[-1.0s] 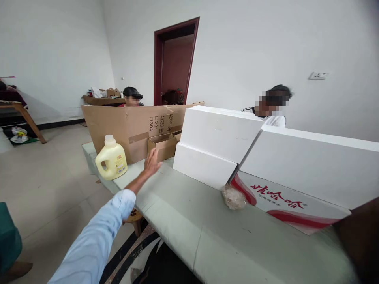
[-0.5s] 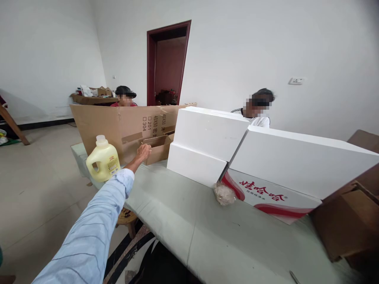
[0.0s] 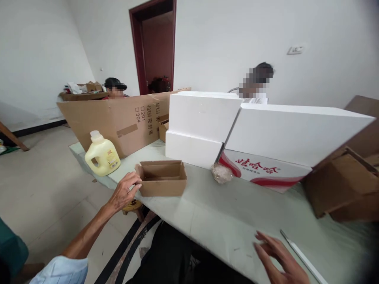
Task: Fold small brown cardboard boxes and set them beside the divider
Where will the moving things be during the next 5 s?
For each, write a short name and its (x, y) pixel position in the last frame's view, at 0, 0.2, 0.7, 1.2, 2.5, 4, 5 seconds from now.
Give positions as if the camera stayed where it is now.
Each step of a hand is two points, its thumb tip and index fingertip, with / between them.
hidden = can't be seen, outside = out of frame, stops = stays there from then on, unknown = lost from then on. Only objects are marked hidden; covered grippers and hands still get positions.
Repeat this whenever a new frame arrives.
small brown cardboard box: (161, 178) (180, 194) (197, 220) (207, 213) (193, 211) (191, 220) (191, 220)
white utility knife: (304, 258) (304, 258) (304, 258) (304, 258) (304, 258) (202, 213) (204, 216)
strip of clear tape: hidden hidden hidden hidden (193, 196) (195, 213) (193, 208)
left hand: (139, 181)/(140, 185) (153, 196)/(155, 201) (168, 201)/(174, 196) (165, 230)/(181, 196) (170, 222)/(178, 190) (167, 239)/(167, 213) (168, 237)/(169, 214)

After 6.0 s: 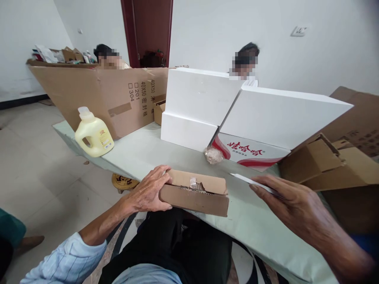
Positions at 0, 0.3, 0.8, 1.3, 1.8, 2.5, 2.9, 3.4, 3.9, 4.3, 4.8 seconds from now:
small brown cardboard box: (194, 192) (195, 192) (191, 195) (192, 195) (193, 197) (193, 197) (192, 197) (190, 197) (189, 198) (187, 199) (193, 194)
white utility knife: (229, 201) (241, 205) (245, 209) (249, 213) stops
strip of clear tape: (193, 183) (194, 181) (196, 182) (194, 183) (194, 187) (195, 187) (195, 187) (191, 179) (190, 177) (195, 176) (193, 193)
left hand: (167, 205)/(171, 186) (167, 205)/(178, 188) (169, 211)/(180, 189) (178, 199)/(179, 193) (188, 190)/(190, 189) (192, 188)/(193, 194) (193, 188)/(195, 193) (191, 178)/(188, 183) (191, 178)/(188, 180) (198, 172)/(191, 175) (194, 193)/(191, 199)

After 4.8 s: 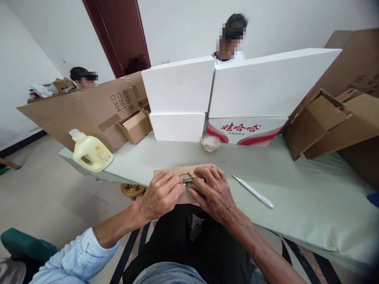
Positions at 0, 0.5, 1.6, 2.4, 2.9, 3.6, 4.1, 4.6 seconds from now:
small brown cardboard box: (185, 186) (185, 187) (186, 188) (182, 187) (176, 192) (183, 191) (183, 187) (182, 186)
strip of clear tape: (184, 185) (184, 188) (183, 188) (176, 181) (213, 138) (213, 145) hidden hidden
left hand: (184, 185)/(183, 192) (181, 189)/(183, 192) (180, 185)/(183, 189) (176, 180)/(174, 184) (212, 136)/(208, 138) (214, 145)/(214, 141) (212, 148)/(213, 147) (180, 164)/(182, 171)
right hand: (191, 185)/(193, 187) (191, 184)/(193, 187) (194, 185)/(193, 189) (193, 184)/(194, 189) (190, 191)/(193, 193) (188, 192)/(194, 195) (186, 192)/(192, 196) (196, 189)/(198, 191)

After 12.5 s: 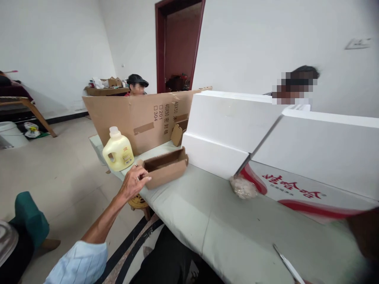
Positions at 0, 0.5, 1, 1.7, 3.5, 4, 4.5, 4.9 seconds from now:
small brown cardboard box: (165, 167) (201, 203) (208, 221) (206, 218) (212, 219) (214, 220) (215, 227) (216, 232)
left hand: (150, 177)/(148, 180) (175, 205)/(171, 209) (179, 209)/(173, 212) (174, 209)/(180, 197) (190, 226)/(190, 194) (189, 227)/(190, 193) (180, 227)/(187, 200) (173, 216)/(196, 217)

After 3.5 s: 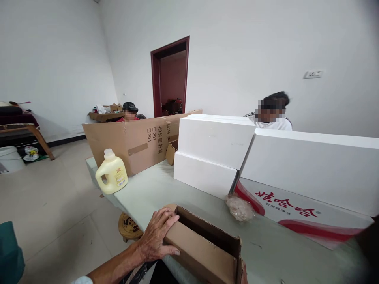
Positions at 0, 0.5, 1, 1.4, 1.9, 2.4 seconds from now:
small brown cardboard box: (203, 245) (204, 246) (205, 254) (205, 261) (204, 275) (197, 272)
left hand: (179, 255)/(180, 216) (179, 256)/(179, 215) (169, 258)/(175, 222) (160, 243)/(182, 241) (176, 247)/(185, 238) (172, 244)/(181, 215)

